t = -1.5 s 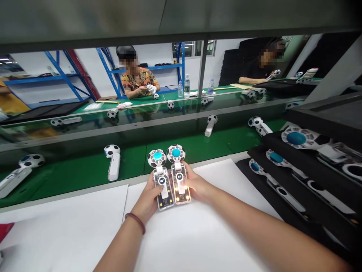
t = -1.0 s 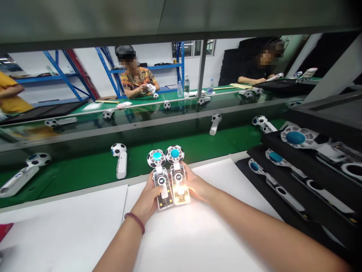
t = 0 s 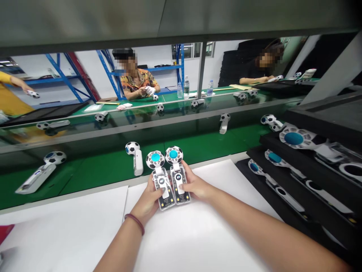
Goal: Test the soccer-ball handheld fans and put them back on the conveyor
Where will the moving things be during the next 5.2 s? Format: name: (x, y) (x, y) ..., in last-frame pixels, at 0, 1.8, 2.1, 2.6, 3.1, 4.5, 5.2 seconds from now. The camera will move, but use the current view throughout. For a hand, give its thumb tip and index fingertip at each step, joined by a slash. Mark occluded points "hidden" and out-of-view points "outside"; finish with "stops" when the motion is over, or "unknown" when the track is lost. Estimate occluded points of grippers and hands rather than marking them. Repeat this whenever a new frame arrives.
soccer-ball handheld fan: (160, 180) hidden hidden (74, 156) (84, 166) (191, 140) (191, 140)
soccer-ball handheld fan: (178, 175) hidden hidden (285, 107) (210, 134) (243, 130) (243, 130)
soccer-ball handheld fan: (136, 158) (136, 158) (136, 158) (136, 158) (136, 158) (186, 157) (174, 183)
soccer-ball handheld fan: (41, 172) (41, 172) (41, 172) (41, 172) (41, 172) (130, 191) (148, 190)

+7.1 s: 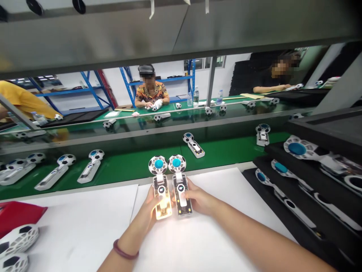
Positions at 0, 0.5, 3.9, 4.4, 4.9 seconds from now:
soccer-ball handheld fan: (180, 184) (180, 186) (240, 131) stops
soccer-ball handheld fan: (161, 187) (160, 187) (194, 147) stops
soccer-ball handheld fan: (91, 165) (91, 165) (119, 164) (161, 152) (172, 173)
soccer-ball handheld fan: (55, 172) (55, 172) (107, 163) (141, 147) (145, 182)
left hand: (166, 193)/(165, 185) (167, 195)/(164, 186) (119, 166)/(111, 168) (159, 173)/(153, 161) (153, 175)/(145, 161)
right hand: (181, 197)/(176, 178) (180, 200)/(176, 178) (200, 144)/(205, 134) (153, 153)/(158, 145) (175, 149)/(168, 153)

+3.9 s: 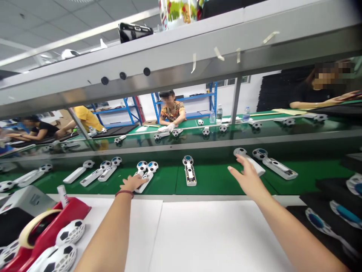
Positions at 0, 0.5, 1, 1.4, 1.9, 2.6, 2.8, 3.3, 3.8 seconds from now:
soccer-ball handheld fan: (147, 176) (192, 173) (206, 198) (209, 202) (200, 204) (201, 207) stops
soccer-ball handheld fan: (137, 173) (172, 165) (175, 201) (176, 195) (178, 201) (182, 200) stops
left hand: (148, 178)/(141, 179) (188, 192)/(182, 180) (184, 194)/(174, 178) (183, 197)/(165, 178) (183, 202)/(181, 195) (188, 206)/(182, 193) (188, 206)/(181, 193) (188, 209)/(181, 193) (189, 211)/(183, 194)
right hand: (230, 166)/(235, 155) (185, 173)/(187, 164) (208, 173)/(198, 173) (210, 187)/(203, 179) (198, 207)/(198, 194) (196, 214)/(195, 196) (198, 216)/(195, 196) (200, 223)/(197, 195) (199, 225)/(196, 198)

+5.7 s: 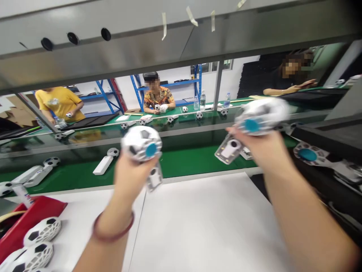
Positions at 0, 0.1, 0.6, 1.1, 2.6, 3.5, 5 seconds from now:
soccer-ball handheld fan: (249, 130) (218, 143) (223, 138) (268, 135) stops
soccer-ball handheld fan: (145, 155) (173, 152) (233, 139) stops
soccer-ball handheld fan: (97, 159) (97, 159) (97, 159) hidden hidden hidden (172, 173)
soccer-ball handheld fan: (98, 163) (98, 163) (138, 158) hidden (222, 157) (193, 181) (189, 185)
left hand: (159, 152)/(150, 146) (176, 149)/(170, 143) (156, 163)/(146, 163) unknown
right hand: (232, 131)/(235, 125) (212, 141)/(222, 126) (215, 144)/(221, 132) (183, 155)/(186, 148) (207, 144)/(208, 143) (192, 183)/(192, 175) (189, 196)/(189, 179)

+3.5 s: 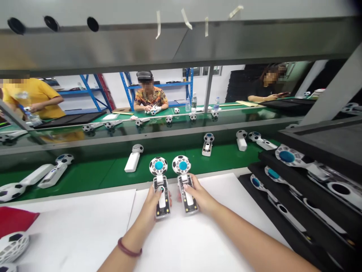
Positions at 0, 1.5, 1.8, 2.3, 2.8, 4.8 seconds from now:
soccer-ball handheld fan: (185, 185) (181, 190) (182, 190) (181, 191) (180, 191) hidden
left hand: (165, 188)/(162, 185) (168, 194)/(162, 184) stops
right hand: (183, 185)/(184, 178) (180, 200)/(181, 181) (180, 200)/(181, 181) (179, 204)/(179, 181) (179, 204)/(179, 181) unknown

